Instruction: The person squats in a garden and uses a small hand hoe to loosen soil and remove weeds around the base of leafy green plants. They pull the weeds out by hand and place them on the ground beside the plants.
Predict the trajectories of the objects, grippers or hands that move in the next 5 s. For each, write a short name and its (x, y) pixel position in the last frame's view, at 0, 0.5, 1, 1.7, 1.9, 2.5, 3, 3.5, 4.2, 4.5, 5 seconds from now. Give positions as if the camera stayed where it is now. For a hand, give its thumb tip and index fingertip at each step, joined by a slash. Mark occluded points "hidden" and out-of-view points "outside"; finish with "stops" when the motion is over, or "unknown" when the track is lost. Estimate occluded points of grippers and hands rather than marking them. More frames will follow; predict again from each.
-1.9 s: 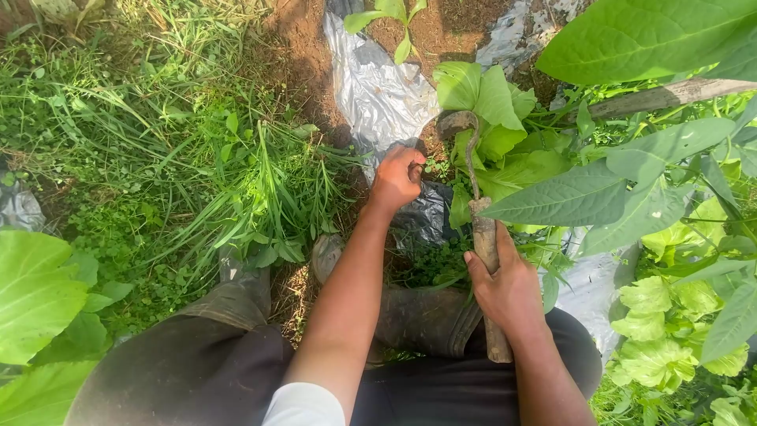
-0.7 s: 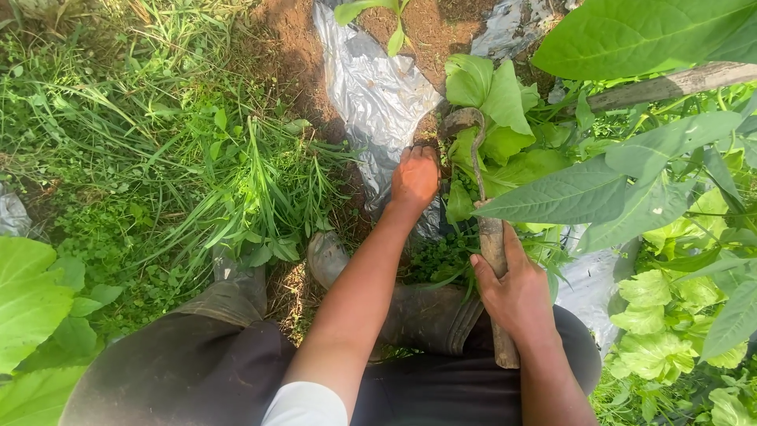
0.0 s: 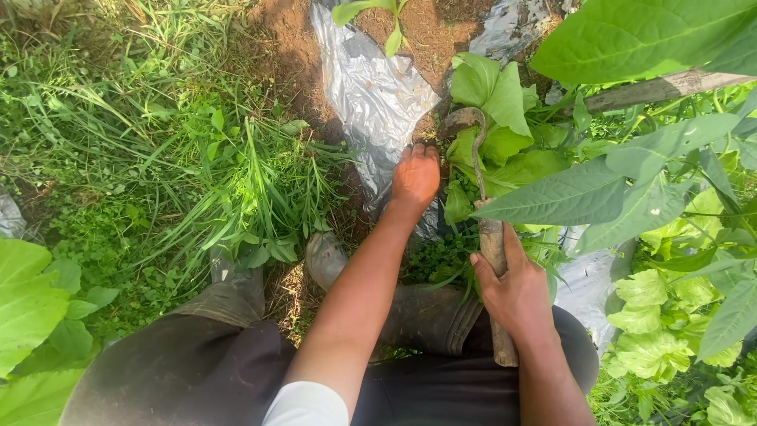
handful of small weeds: hidden (430, 159) (417, 150) (420, 149) (421, 149) (424, 148) (438, 133) (435, 126) (440, 132) (412, 146) (429, 181)
left hand: (433, 156)/(433, 164) (433, 162)/(435, 158) (419, 149)/(423, 142) (435, 161)/(449, 142) (436, 157)/(450, 150) (413, 157)/(420, 147) (442, 143)/(437, 123) (432, 136)/(427, 125) (433, 144)/(437, 131) (415, 145)/(422, 139) (421, 177)/(437, 164)

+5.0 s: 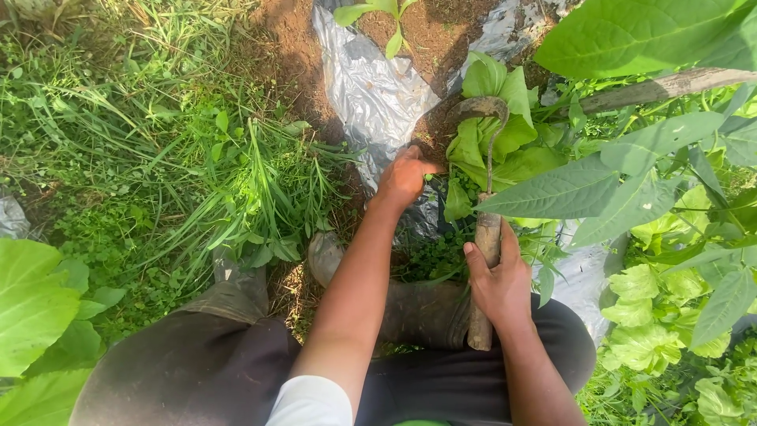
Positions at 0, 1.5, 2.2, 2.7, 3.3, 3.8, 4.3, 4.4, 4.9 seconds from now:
small sickle with wooden handle: (488, 208) (486, 213) (476, 255) (500, 286) (535, 318) (522, 309) (516, 303) (518, 300) (507, 293)
handful of small weeds: (428, 179) (378, 130) hidden hidden hidden hidden hidden hidden hidden
left hand: (420, 175)/(436, 162) (369, 139)/(371, 130) (335, 218)/(340, 185) (384, 216)/(367, 213) (440, 255)/(430, 230) (423, 246)/(427, 231) (433, 253)/(433, 240) (434, 257)/(437, 242) (433, 247)/(421, 245)
right hand: (471, 244)/(503, 222) (470, 248)/(501, 222) (471, 301)/(487, 261) (501, 336)/(513, 293) (537, 368)/(546, 325) (528, 357)/(538, 312) (517, 346)/(531, 305) (518, 345)/(532, 302) (511, 333)/(523, 295)

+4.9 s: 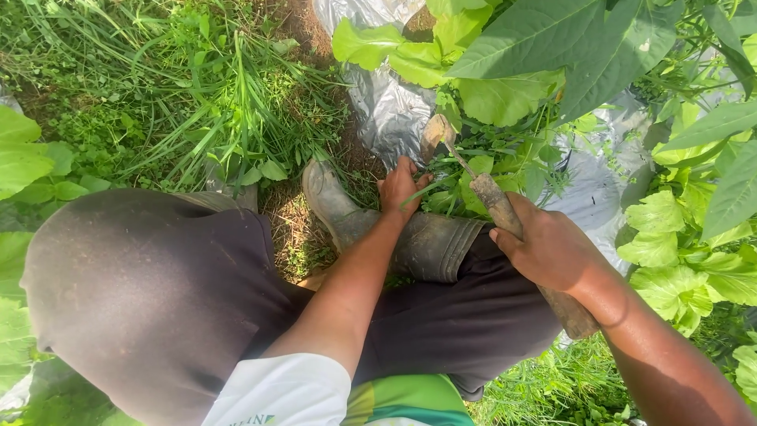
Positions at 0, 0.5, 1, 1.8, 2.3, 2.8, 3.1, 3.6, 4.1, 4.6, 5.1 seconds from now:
right hand: (492, 232)/(510, 200) (489, 232)/(502, 199) (489, 235)/(498, 200) stops

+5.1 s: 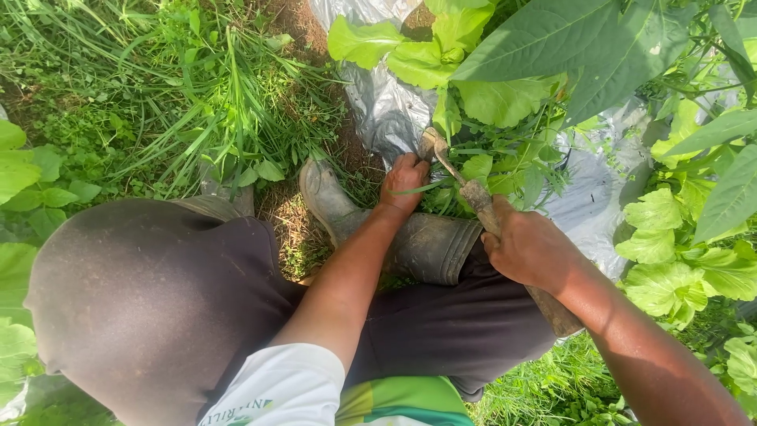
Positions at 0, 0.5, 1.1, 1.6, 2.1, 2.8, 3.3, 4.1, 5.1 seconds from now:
left hand: (426, 178)/(423, 172) (426, 179)/(423, 173) (428, 176)/(423, 174) (427, 177)/(423, 175) (422, 172)/(414, 180) (428, 179)/(425, 175) (427, 178)/(425, 169) (423, 172)/(425, 162) (380, 173)/(379, 165)

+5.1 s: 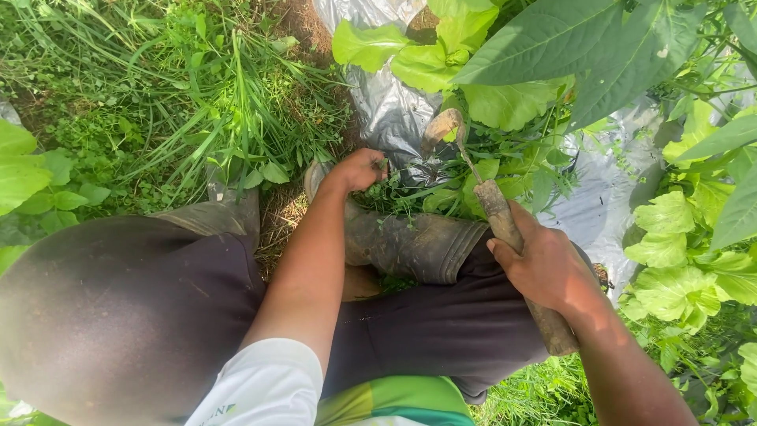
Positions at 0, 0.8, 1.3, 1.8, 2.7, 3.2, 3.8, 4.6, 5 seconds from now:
small sickle with wooden handle: (493, 200) (479, 187) (464, 180) (463, 175) (466, 155) (462, 160) (460, 161) (454, 167) (454, 167)
round-leaved weed sprig: hidden (410, 186) (406, 192) (364, 126) hidden hidden hidden hidden hidden
left hand: (386, 174)/(386, 166) (419, 202)/(400, 179) (405, 197)/(396, 196) (360, 131)/(351, 135) (364, 118)/(369, 118) (397, 196)/(402, 192) (336, 113)/(334, 103) (373, 168)/(379, 170) (380, 168)/(381, 167)
right hand: (493, 245)/(510, 208) (477, 230)/(498, 194) (464, 221)/(482, 186) (465, 218)/(481, 181) (467, 201)/(487, 161) (463, 206)/(485, 166) (461, 209)/(481, 168) (458, 212)/(476, 172) (457, 211)/(475, 174)

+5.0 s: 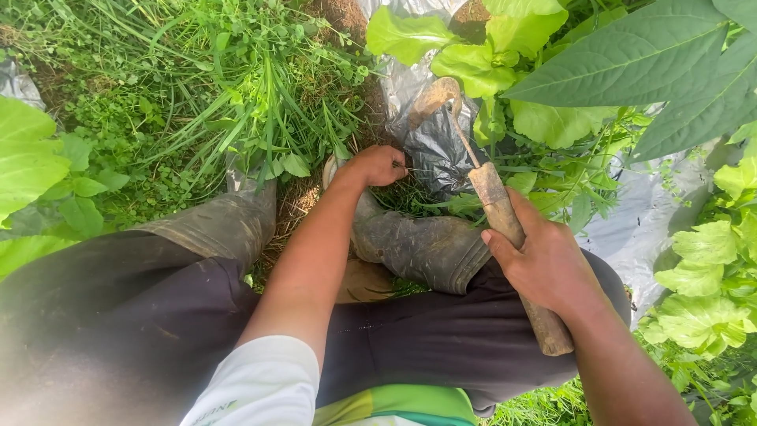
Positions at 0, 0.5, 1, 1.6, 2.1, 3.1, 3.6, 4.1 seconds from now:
small sickle with wooden handle: (490, 186) (460, 200) (465, 208) (486, 212) (481, 174) (465, 172) (522, 220) (716, 326)
thin grass weed stems: (407, 168) (398, 156) (394, 158) (369, 127) hidden hidden hidden hidden
pile of long grass and weeds: (269, 91) (269, 91) (269, 91) (269, 91) (231, 84) (206, 48) (254, 69) (254, 69)
left hand: (404, 168)/(405, 166) (393, 164)/(389, 169) (390, 166)/(392, 161) (367, 135)/(369, 139) outside (267, 93)/(261, 30) (339, 52)/(334, 37) (532, 154)/(513, 156)
right hand: (489, 234)/(511, 194) (457, 226)/(471, 208) (471, 239)/(475, 235) (491, 245)/(495, 218) (481, 216)/(490, 181) (468, 218)/(486, 174) (519, 292)/(520, 231) (667, 398)/(657, 360)

